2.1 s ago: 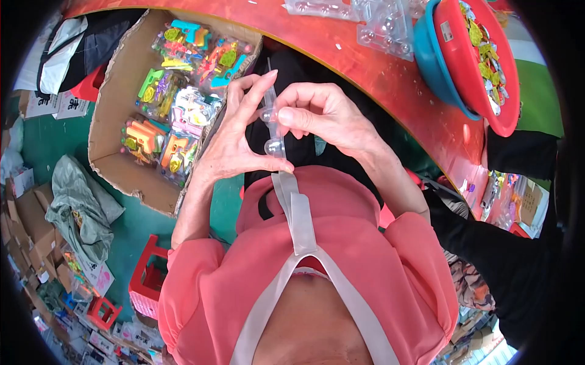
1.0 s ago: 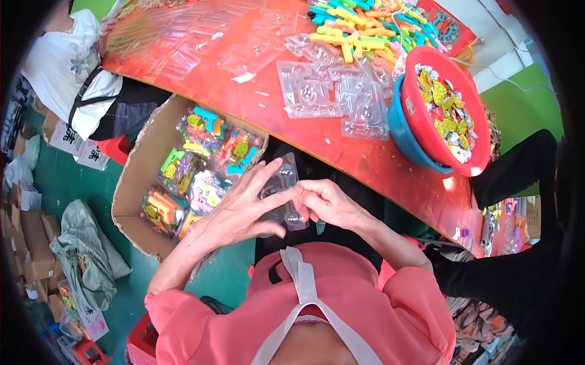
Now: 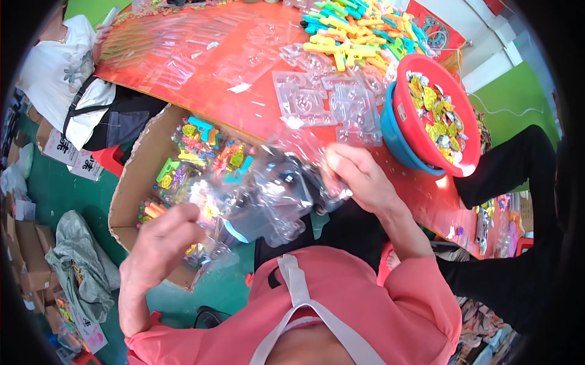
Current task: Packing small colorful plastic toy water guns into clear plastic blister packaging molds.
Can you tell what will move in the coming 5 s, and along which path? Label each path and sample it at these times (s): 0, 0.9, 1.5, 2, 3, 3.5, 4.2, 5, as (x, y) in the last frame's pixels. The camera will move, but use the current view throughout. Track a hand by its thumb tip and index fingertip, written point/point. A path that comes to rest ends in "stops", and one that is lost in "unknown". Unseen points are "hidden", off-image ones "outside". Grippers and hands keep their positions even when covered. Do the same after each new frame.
clear plastic blister mold: (218, 228) (241, 118) (274, 107) stops
clear plastic blister mold: (303, 99) (299, 97) (315, 66) (278, 172) (282, 185) (289, 170) (206, 192) (245, 159)
left hand: (194, 246)/(198, 236) (220, 152)/(218, 145) (243, 130)/(253, 108) (291, 202)/(257, 136) (285, 203)/(268, 150) (260, 186)/(256, 158) (170, 194)/(166, 183) (240, 179)/(225, 160)
right hand: (329, 159)/(326, 178) (308, 132)/(305, 118) (333, 98)/(334, 93) (273, 179)/(277, 167) (288, 191)/(282, 190) (263, 195)/(273, 192) (309, 210)/(306, 211) (254, 200)/(257, 188)

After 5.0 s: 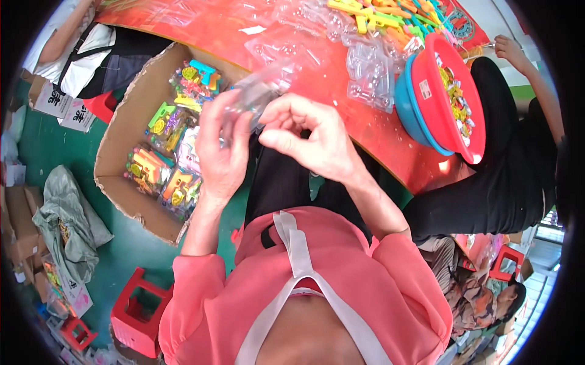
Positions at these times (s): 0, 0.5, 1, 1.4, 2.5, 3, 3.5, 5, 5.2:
clear plastic blister mold: (256, 96) (281, 144) (287, 145) (279, 120) (247, 100) (267, 136) (271, 144) (210, 39) (234, 43)
clear plastic blister mold: (306, 16) hidden hidden hidden hidden hidden hidden (327, 24) (320, 20)
left hand: (246, 117)/(234, 94) (285, 151)/(274, 103) (290, 163)/(279, 110) (259, 143)/(256, 112) (249, 124)/(236, 93) (277, 155)/(267, 103) (275, 151)/(266, 105) (170, 54)/(164, 48) (206, 43)/(194, 38)
right hand: (263, 138)/(267, 126) (274, 139)/(280, 137) (285, 146)/(285, 142) (274, 146)/(278, 144) (243, 142)/(249, 122) (263, 149)/(268, 140) (270, 140)/(269, 136) (343, 32)/(344, 30) (332, 32)/(337, 30)

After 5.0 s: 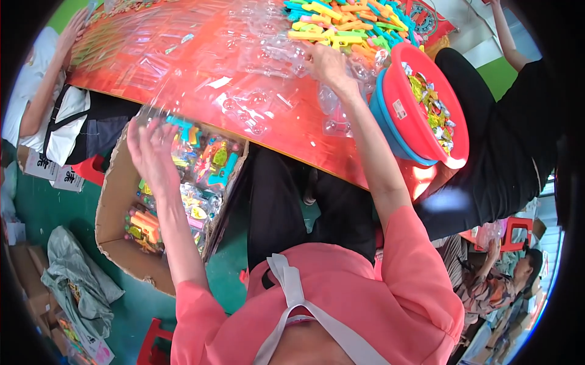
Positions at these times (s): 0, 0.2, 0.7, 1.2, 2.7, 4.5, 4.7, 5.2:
clear plastic blister mold: (178, 102) (203, 99) (198, 95) (176, 100) (195, 98) stops
clear plastic blister mold: (291, 57) (283, 54) (279, 48) (274, 42) (282, 47) (269, 43) (274, 47) (294, 46)
left hand: (143, 126)/(136, 118) (175, 106)/(163, 100) (175, 103)/(157, 100) (161, 113)/(141, 114) (280, 135)/(271, 111) (276, 134)/(268, 109) (278, 131)/(270, 106) (282, 117)/(277, 89)
right hand: (307, 62)/(309, 60) (297, 65)/(301, 60) (284, 56)/(292, 52) (274, 56)/(282, 53) (296, 61)/(298, 60) (283, 49)/(283, 47) (295, 48)/(294, 48) (313, 57)/(308, 53)

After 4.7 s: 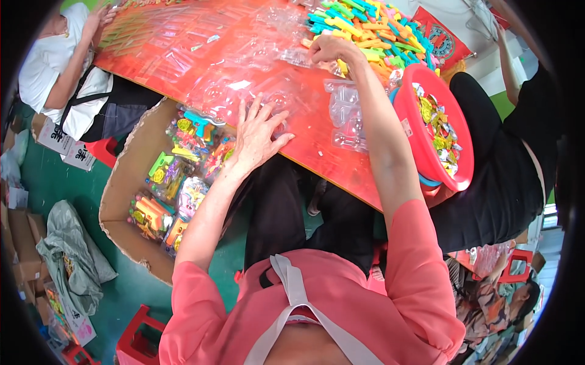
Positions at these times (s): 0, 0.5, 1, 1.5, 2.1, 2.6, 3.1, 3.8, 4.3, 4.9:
clear plastic blister mold: (296, 57) (314, 58) (305, 59) (284, 57) (300, 73) (266, 182) (261, 194) (265, 200) (263, 201) (258, 199)
left hand: (290, 137)/(285, 113) (296, 125)/(294, 97) (316, 98)/(304, 69) (310, 102)/(314, 82) (242, 97)/(283, 89) (256, 209)/(261, 147) (278, 235)/(247, 160) (277, 245)/(255, 165) (276, 250)/(255, 166) (274, 235)/(254, 167)
right hand: (315, 60)/(315, 60) (331, 70)/(327, 66) (330, 58)/(325, 55) (295, 76)/(302, 59) (339, 75)/(338, 88) (286, 162)/(285, 151) (277, 191)/(271, 199) (274, 207)/(272, 212) (274, 207)/(263, 205) (269, 196)/(263, 199)

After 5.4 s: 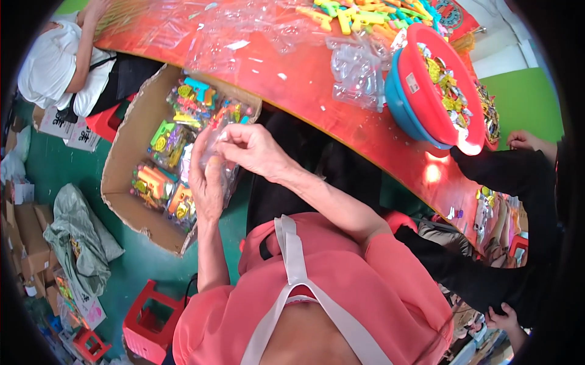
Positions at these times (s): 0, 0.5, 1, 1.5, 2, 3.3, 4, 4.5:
clear plastic blister mold: (218, 151) (195, 144) (150, 141) (192, 126) (246, 120) (209, 133) (252, 67) (269, 59)
left hand: (212, 157)/(208, 132) (172, 145)/(174, 137) (128, 152)/(134, 145) (176, 125)/(162, 112) (266, 140)/(241, 100) (149, 145)/(157, 138) (220, 54)/(211, 41) (267, 43)/(248, 24)
right hand: (218, 147)/(222, 155) (214, 170)/(213, 171) (276, 195)/(272, 198) (311, 34)/(313, 23) (247, 159)/(254, 135) (305, 137)/(301, 138) (313, 62)/(318, 57) (441, 161)/(449, 153)

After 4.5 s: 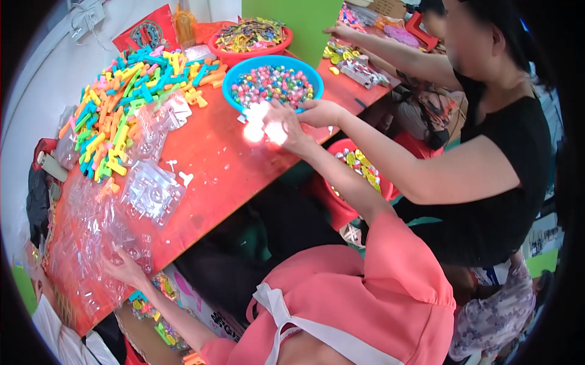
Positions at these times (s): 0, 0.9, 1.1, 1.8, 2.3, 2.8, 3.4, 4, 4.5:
clear plastic blister mold: (128, 251) (129, 245) (129, 245) (129, 245) (129, 245) (137, 246) (146, 245) (132, 226) (132, 226)
stack of clear blister molds: (152, 192) (152, 192) (152, 192) (152, 192) (151, 192) (223, 136) (239, 126) stops
clear plastic blister mold: hidden hidden hidden hidden hidden (147, 190) (150, 177) (180, 219) (185, 246)
blue bowl of colorful beads: (273, 87) (280, 94) (277, 96) (302, 96) stops
left hand: (116, 246)/(99, 250) (246, 172)/(232, 148) (224, 209)/(208, 190) (164, 274)/(146, 266) (160, 251)/(140, 244) (165, 264)/(157, 258) (172, 260)/(162, 255) (161, 245)/(154, 211) (164, 256)/(148, 211)
right hand: (261, 127)/(256, 114) (283, 131)/(274, 122) (285, 131)/(278, 122) (322, 117)/(317, 100) (174, 190)/(169, 162) (227, 128)/(221, 115) (172, 148)/(170, 142) (213, 204)/(209, 202) (208, 232)/(208, 227)

